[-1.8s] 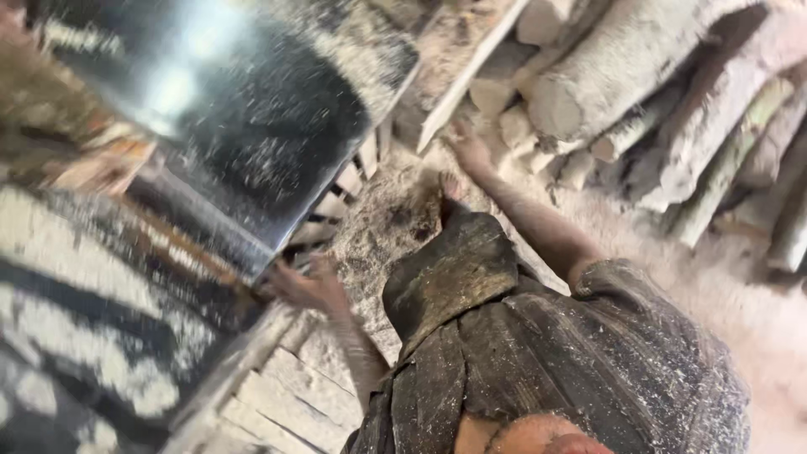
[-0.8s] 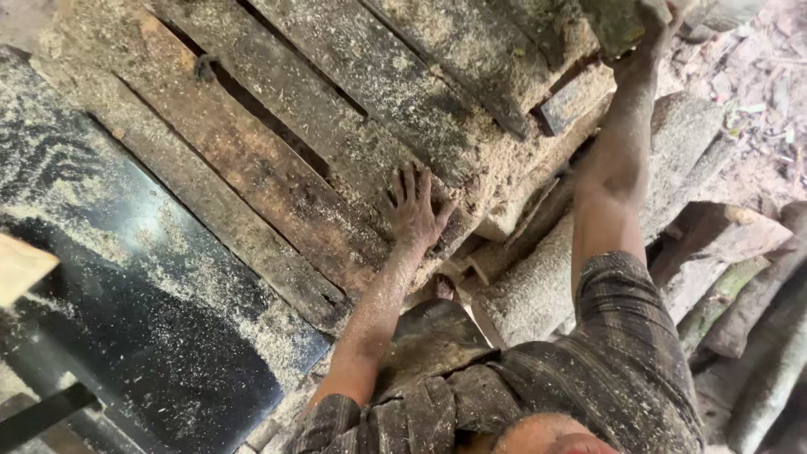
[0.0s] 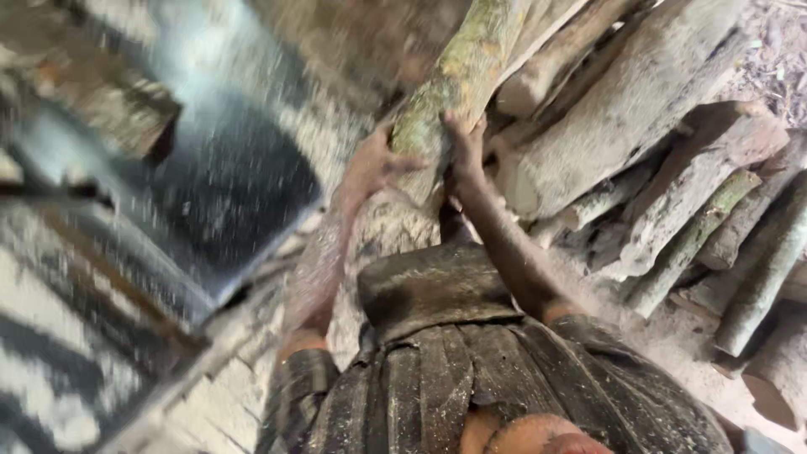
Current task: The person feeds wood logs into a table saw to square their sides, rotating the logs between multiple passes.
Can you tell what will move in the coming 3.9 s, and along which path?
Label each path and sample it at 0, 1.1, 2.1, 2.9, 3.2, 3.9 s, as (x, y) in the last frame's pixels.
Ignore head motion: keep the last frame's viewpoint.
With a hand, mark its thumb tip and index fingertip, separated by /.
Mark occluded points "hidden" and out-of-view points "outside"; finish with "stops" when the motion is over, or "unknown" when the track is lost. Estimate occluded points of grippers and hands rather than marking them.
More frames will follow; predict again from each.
pale green lichen-covered log: (460, 82) (318, 273) (339, 354) (335, 336) (331, 327) (280, 293)
left hand: (429, 159)/(402, 119) (340, 312)/(329, 291) (385, 415)/(392, 386) (385, 418)/(378, 384) (387, 402)/(372, 377) (329, 340)/(334, 316)
right hand: (453, 113)/(465, 99) (350, 307)/(360, 265) (397, 438)/(402, 361) (412, 422)/(409, 349) (416, 399)/(401, 349) (348, 356)/(337, 286)

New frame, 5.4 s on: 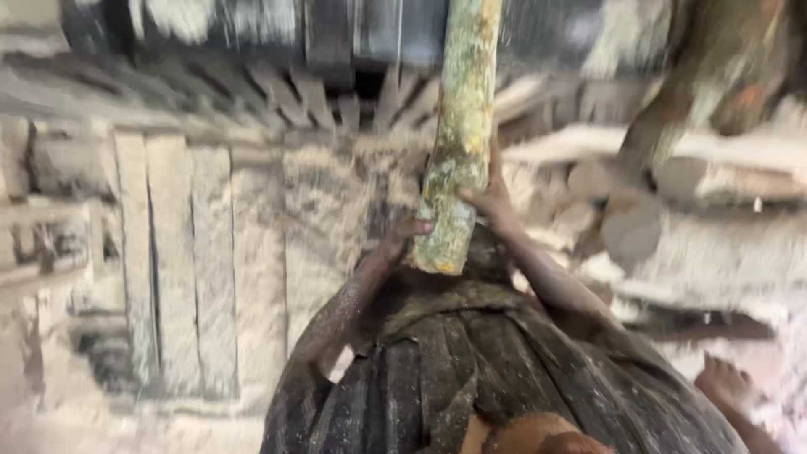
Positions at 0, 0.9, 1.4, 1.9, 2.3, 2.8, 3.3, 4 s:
brown partly sawn log: outside outside outside outside outside outside (455, 83) outside
pale green lichen-covered log: (462, 132) (421, 188) (429, 150) (437, 52) (483, 9) outside hidden hidden
left hand: (427, 223)/(440, 210) (412, 340)/(384, 264) (415, 298)/(385, 227) (430, 180)/(401, 123) (478, 93)/(452, 42) outside (433, 200)/(411, 153) (389, 85)/(389, 59)
right hand: (464, 190)/(515, 135) (403, 267)/(453, 220) (406, 233)/(459, 183) (422, 115)/(473, 57) (508, 16)/outside outside (439, 208)/(466, 148) (417, 94)/(420, 33)

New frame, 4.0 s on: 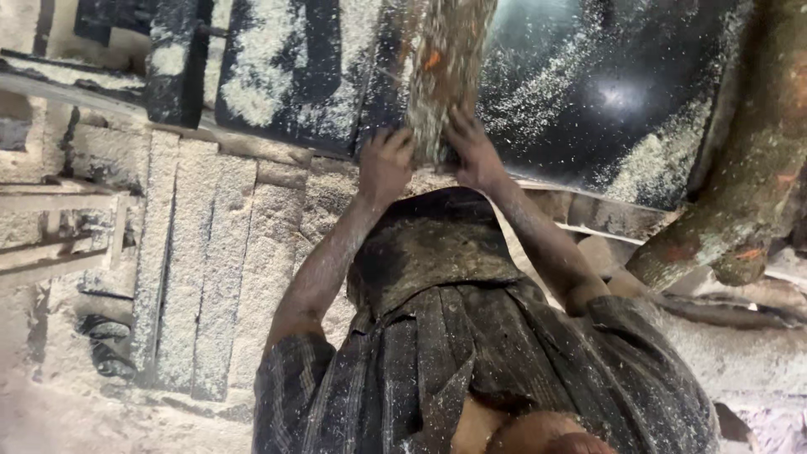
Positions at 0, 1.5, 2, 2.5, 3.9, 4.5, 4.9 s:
pale green lichen-covered log: hidden (660, 137) (660, 137) (616, 147) (438, 73) (438, 29) outside
dark green forked log with orange patches: (750, 164) (750, 164) (750, 164) (750, 164) hidden (712, 192) (700, 192)
dark metal saw fence: (322, 50) (439, 116) (437, 103) (396, 62) stops
left hand: (411, 155)/(415, 133) (423, 286)/(413, 256) (466, 215)/(418, 174) (469, 244)/(453, 216) (424, 149)/(410, 116) (443, 38)/(402, 2) (611, 193)/(603, 157)
right hand: (436, 165)/(444, 114) (407, 229)/(414, 190) (444, 64)/(455, 37) (598, 78)/(648, 27) (454, 41)/(481, 37) (675, 213)/(728, 222) (700, 206)/(710, 195)

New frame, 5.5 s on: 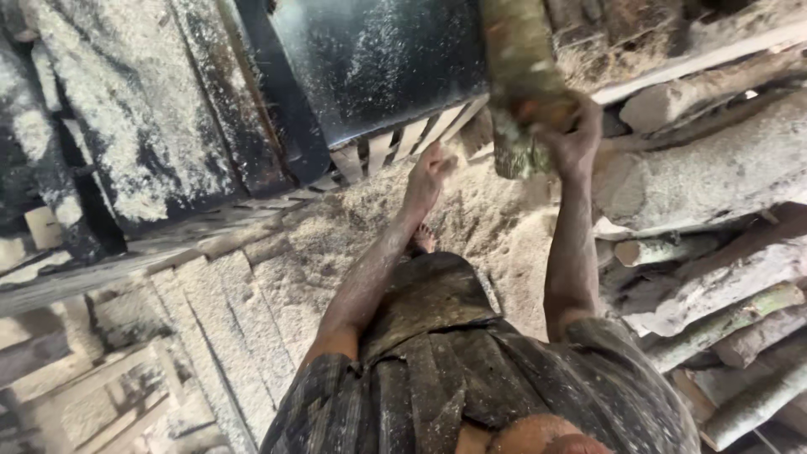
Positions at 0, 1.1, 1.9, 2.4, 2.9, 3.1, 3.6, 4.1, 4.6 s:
dark green forked log with orange patches: (523, 76) (465, 135) (386, 245) (359, 221) (339, 189) (329, 169) (303, 132) (295, 89) (338, 17)
left hand: (456, 160)/(437, 142) (376, 171)/(351, 143) (401, 320)/(400, 286) (377, 266)/(387, 250) (363, 254)/(379, 237) (349, 230)/(364, 212) (298, 160)/(289, 147) (237, 111)/(239, 92) (300, 103)/(284, 82)
right hand: (530, 124)/(573, 93) (471, 210)/(486, 147) (489, 363)/(469, 301) (453, 325)/(437, 260) (446, 303)/(431, 239) (436, 281)/(423, 216) (408, 214)/(384, 147) (394, 148)/(372, 83) (378, 21)/outside

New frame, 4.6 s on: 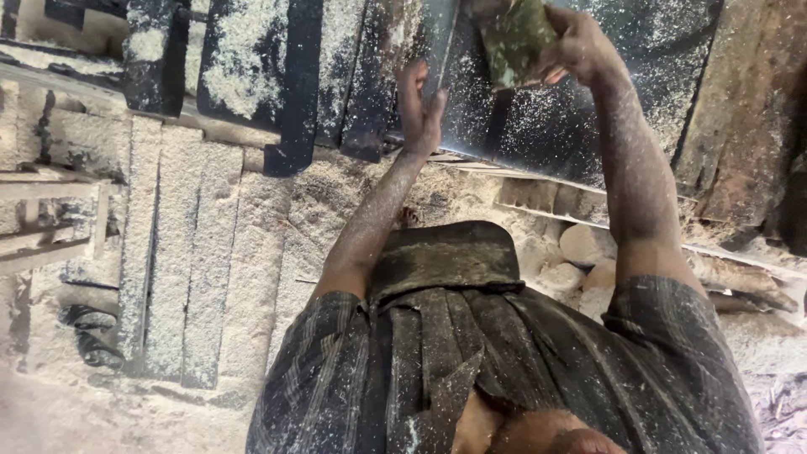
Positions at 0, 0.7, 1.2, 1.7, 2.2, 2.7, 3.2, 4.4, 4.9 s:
dark green forked log with orange patches: (514, 40) outside (465, 165) (420, 294) (425, 281) (430, 254) (434, 206) (484, 74) hidden
dark metal saw fence: (298, 86) (298, 86) (298, 86) (298, 86) (298, 86) (298, 86) (298, 86) (298, 86) (334, 146)
left hand: (430, 92)/(418, 64) (437, 104)/(425, 78) (436, 170)/(429, 140) (401, 363)/(379, 308) (386, 377)/(390, 312) (395, 426)/(410, 348) (402, 348)/(413, 284) unknown
right hand: (538, 62)/(532, 15) outside (545, 193)/(535, 186) (424, 392)/(445, 328) (429, 374)/(450, 315) (428, 374)/(453, 308) (436, 306)/(458, 252) (525, 27)/(510, 37) (391, 157)/(375, 157)

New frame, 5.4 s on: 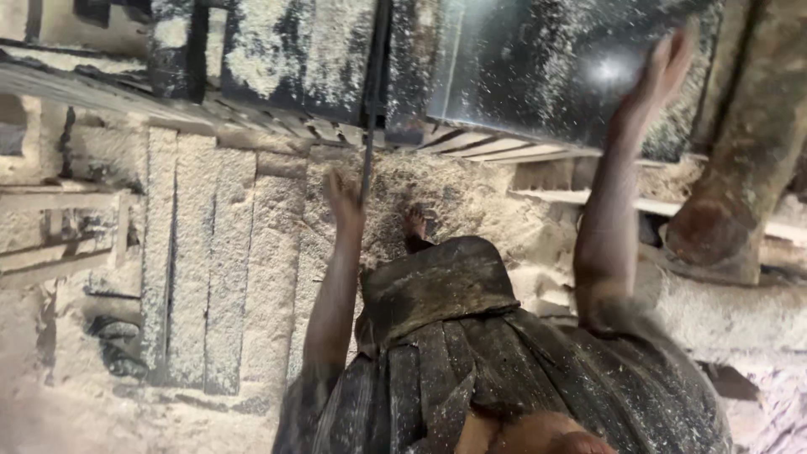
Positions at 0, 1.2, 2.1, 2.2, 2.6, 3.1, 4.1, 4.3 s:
dark green forked log with orange patches: hidden (434, 161) (462, 61) (461, 59) (453, 23) hidden hidden hidden
dark metal saw fence: (376, 76) hidden hidden hidden hidden hidden (416, 12) outside
left hand: (329, 171)/(338, 166) (407, 268)/(405, 233) (450, 204)/(424, 140) (448, 176)/(425, 124) (440, 61)/(434, 57) unknown
right hand: (662, 55)/(691, 31) (401, 228)/(438, 167) (460, 176)/(439, 164) (464, 160)/(442, 152) (466, 62)/(454, 68) (469, 57)/(454, 65) (444, 33)/(471, 7) (440, 23)/(439, 18)

